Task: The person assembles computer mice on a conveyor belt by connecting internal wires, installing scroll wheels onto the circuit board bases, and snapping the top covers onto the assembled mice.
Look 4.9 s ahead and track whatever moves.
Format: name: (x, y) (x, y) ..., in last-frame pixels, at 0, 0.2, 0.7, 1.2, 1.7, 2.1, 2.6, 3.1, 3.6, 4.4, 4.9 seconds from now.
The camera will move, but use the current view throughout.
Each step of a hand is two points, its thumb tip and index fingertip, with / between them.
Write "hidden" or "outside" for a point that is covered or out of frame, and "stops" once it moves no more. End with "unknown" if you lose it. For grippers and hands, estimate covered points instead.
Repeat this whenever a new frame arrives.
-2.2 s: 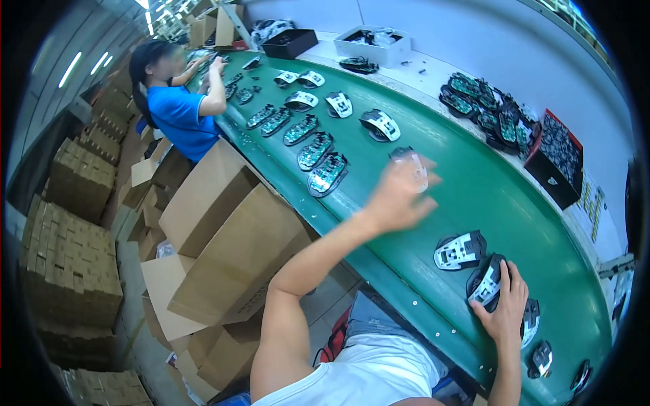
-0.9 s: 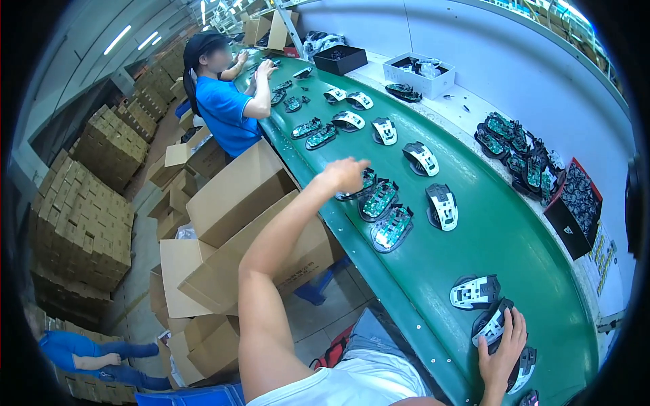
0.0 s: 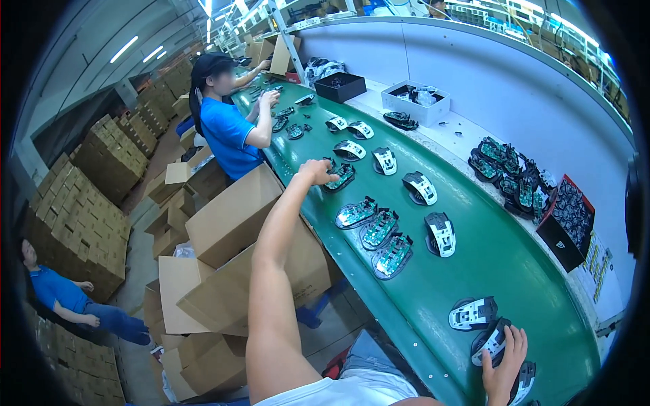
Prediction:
mouse base with green circuit board: (392, 256) (392, 256) (393, 266) (418, 304) (453, 331) (471, 342) (468, 345) (462, 353) (465, 359) (471, 360) (471, 360)
mouse base with green circuit board: (379, 228) (379, 228) (379, 228) (411, 271) (449, 297) (468, 310) (472, 303) (471, 307) (464, 320) stops
mouse base with green circuit board: (356, 212) (356, 212) (356, 212) (382, 235) (421, 271) (442, 297) (438, 301) (437, 305) (439, 301) (447, 303) (447, 303)
mouse base with green circuit board: (340, 177) (341, 180) (360, 191) (375, 209) (412, 240) (433, 261) (419, 271) (424, 270) (430, 265) hidden hidden
mouse base with green circuit board: (325, 166) (325, 169) (342, 180) (348, 200) (383, 225) (402, 246) (403, 241) (400, 252) stops
black and silver mouse top cover: (472, 314) (472, 314) (472, 314) (472, 314) (501, 313) (515, 304) stops
left hand: (338, 182)/(330, 167) (347, 183)/(337, 163) (362, 213)/(360, 177) (382, 241)/(378, 199) (423, 277)/(419, 229) (440, 305)/(441, 255) (407, 296)/(429, 266) (422, 326)/(454, 285) (428, 326)/(461, 299) (556, 217)/(558, 210) (551, 210)/(552, 204)
right hand: (487, 358)/(509, 331) (486, 360)/(509, 332) (383, 277)/(391, 241) (400, 314)/(407, 282) (442, 343)/(449, 312) (460, 353)/(472, 323) (456, 335)/(470, 307) (452, 329)/(479, 301) (455, 327)/(477, 306) (562, 216)/(565, 213) (569, 214)/(574, 208)

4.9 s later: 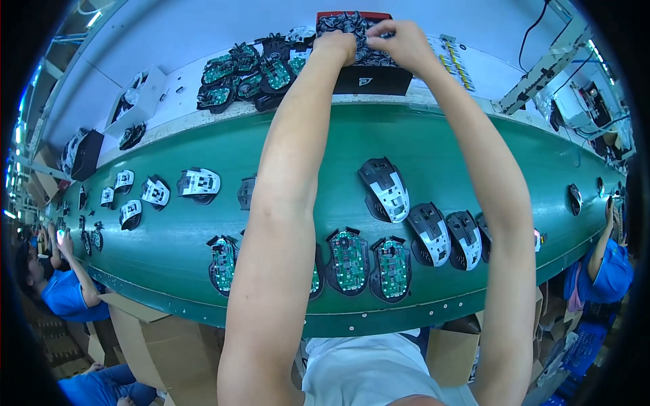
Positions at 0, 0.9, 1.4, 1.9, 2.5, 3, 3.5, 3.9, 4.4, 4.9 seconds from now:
small black scroll wheel: (372, 42) (422, 239) (401, 249) (387, 254) hidden hidden hidden hidden hidden hidden
small black scroll wheel: hidden (340, 252) (337, 266) (339, 273) (350, 274) (362, 237) (356, 237) (360, 231) hidden hidden
left hand: (346, 54)/(343, 48) (339, 264)/(345, 245) (333, 274)/(339, 259) (341, 290)/(339, 267) (346, 294)/(345, 278) (314, 257)/(317, 247) (310, 260)/(313, 253) (314, 255)/(319, 246) (317, 238)/(316, 228) (308, 228)/(305, 220)
right hand: (369, 42)/(371, 33) (417, 255)/(416, 221) (404, 259)/(400, 238) (394, 255)/(385, 225) (359, 287)/(339, 268) (368, 250)/(357, 229) (366, 248)/(351, 225) (364, 234)/(359, 203) (362, 48)/(372, 41) (352, 32)/(362, 35)

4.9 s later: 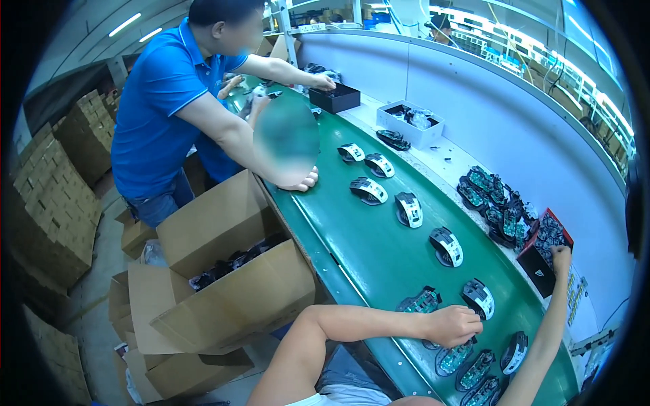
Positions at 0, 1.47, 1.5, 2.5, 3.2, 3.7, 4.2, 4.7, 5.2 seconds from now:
small black scroll wheel: hidden hidden hidden (457, 316) (463, 328) (474, 324) (461, 325) stops
left hand: (469, 337)/(474, 332) (472, 342)/(468, 358) (472, 343)/(467, 358) (456, 321)/(465, 320) (465, 330)/(474, 320) (462, 291)/(468, 282) (458, 293)/(465, 285) (454, 301)/(462, 290) (451, 299)/(460, 290)
right hand: (553, 245)/(555, 253) (462, 347)/(475, 334) (461, 349)/(473, 334) (468, 364)/(480, 351) (480, 350)/(495, 329) (467, 334)/(480, 317) (457, 334)/(467, 319) (459, 337)/(469, 317) (459, 338)/(466, 322)

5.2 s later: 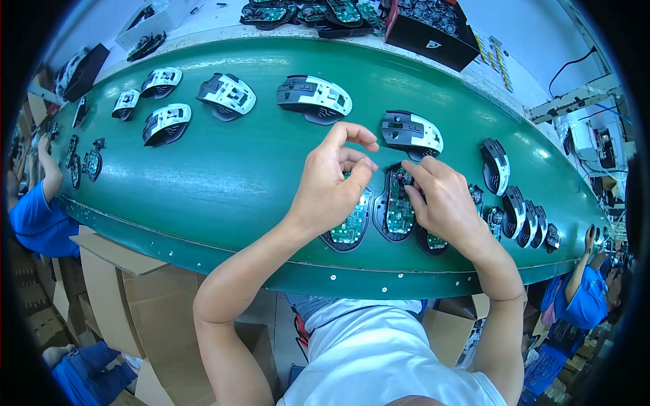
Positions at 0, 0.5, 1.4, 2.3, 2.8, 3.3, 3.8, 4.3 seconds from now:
mouse base with green circuit board: (473, 214) (473, 214) (473, 214) (473, 214) (473, 214) (473, 214) (473, 214) (456, 208)
mouse base with green circuit board: (433, 235) (433, 235) (433, 235) (433, 235) (433, 235) (433, 235) (433, 235) (420, 213)
mouse base with green circuit board: (396, 204) (396, 204) (396, 204) (396, 204) (396, 204) (396, 204) (396, 204) (378, 193)
small black scroll wheel: hidden hidden hidden hidden hidden hidden (479, 203) (460, 193)
small black scroll wheel: (440, 200) (440, 200) (440, 200) (440, 200) (440, 200) (440, 200) (440, 200) (420, 193)
small black scroll wheel: (404, 179) (404, 179) (404, 179) (404, 179) (404, 179) (404, 179) (404, 179) (386, 170)
small black scroll wheel: hidden hidden (441, 10) (357, 189) (352, 194) (354, 195) (356, 196) (334, 204)
left hand: (368, 163)/(370, 140) (361, 162)/(365, 141) (272, 100)/(274, 87) (298, 112)/(306, 97) (297, 116)/(304, 101) (338, 174)/(354, 151) (455, 299)/(490, 278) (436, 280)/(467, 261)
right hand: (415, 190)/(407, 165) (408, 183)/(405, 139) (434, 8)/(443, 10) (360, 198)/(359, 178) (361, 209)/(359, 186) (458, 193)/(460, 174) (562, 247)/(568, 238) (534, 224)/(539, 215)

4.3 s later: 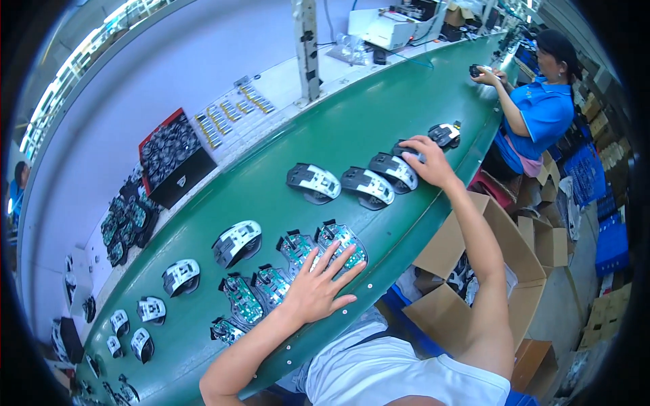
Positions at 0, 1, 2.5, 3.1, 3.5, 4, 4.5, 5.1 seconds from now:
mouse base with green circuit board: (300, 254) (279, 276) (279, 276) (279, 276) (279, 276) hidden hidden hidden
mouse base with green circuit board: (273, 287) (259, 309) stops
mouse base with green circuit board: (244, 299) (225, 307) stops
mouse base with green circuit board: (231, 333) (235, 347) stops
black and silver mouse top cover: (409, 152) (309, 264) (304, 270) stops
black and silver mouse top cover: (368, 187) (368, 187) (375, 184) (291, 271) (278, 275) (279, 269) stops
small black scroll wheel: (289, 244) (272, 260) (272, 260) (272, 260) (272, 260) hidden hidden hidden
small black scroll wheel: (264, 275) (246, 296) stops
small black scroll wheel: (233, 285) (212, 292) stops
small black scroll wheel: (220, 330) (221, 347) stops
left hand: (355, 298)/(364, 263) (296, 367)/(285, 347) (256, 378)/(253, 371) (253, 376)/(250, 370) (260, 374)/(255, 366) (258, 375)/(253, 367) (257, 377)/(251, 370) (253, 380)/(249, 372)
right hand: (406, 157)/(404, 145) (323, 269)/(320, 241) (388, 180)/(386, 162) (306, 271)/(292, 238) (291, 280)/(278, 254) (278, 256)/(274, 238) (291, 257)/(283, 241) (284, 237)/(266, 211)

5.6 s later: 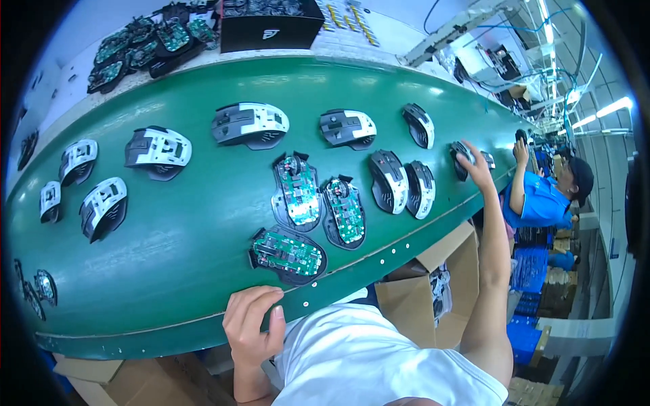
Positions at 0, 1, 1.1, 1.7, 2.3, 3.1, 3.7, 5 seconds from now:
black and silver mouse top cover: (461, 159) (335, 207) (343, 210) stops
black and silver mouse top cover: (418, 125) (418, 125) (418, 125) (418, 125) (425, 137) (304, 182) (302, 171) (280, 209)
assembled black and silver mouse: hidden hidden hidden hidden hidden hidden (86, 288) (188, 269)
left hand: (277, 306)/(278, 295) (275, 312)/(275, 301) (278, 313)/(277, 301) (268, 316)/(269, 302) (265, 313)/(262, 299) (279, 324)/(274, 308) (270, 322)/(264, 307) (191, 299)/(136, 260)
right hand: (459, 156)/(462, 141) (335, 213)/(353, 169) (357, 180)/(374, 139) (378, 159)/(373, 139) (416, 125)/(417, 103) (291, 177)/(293, 141) (298, 177)/(291, 138) (200, 316)/(123, 259)

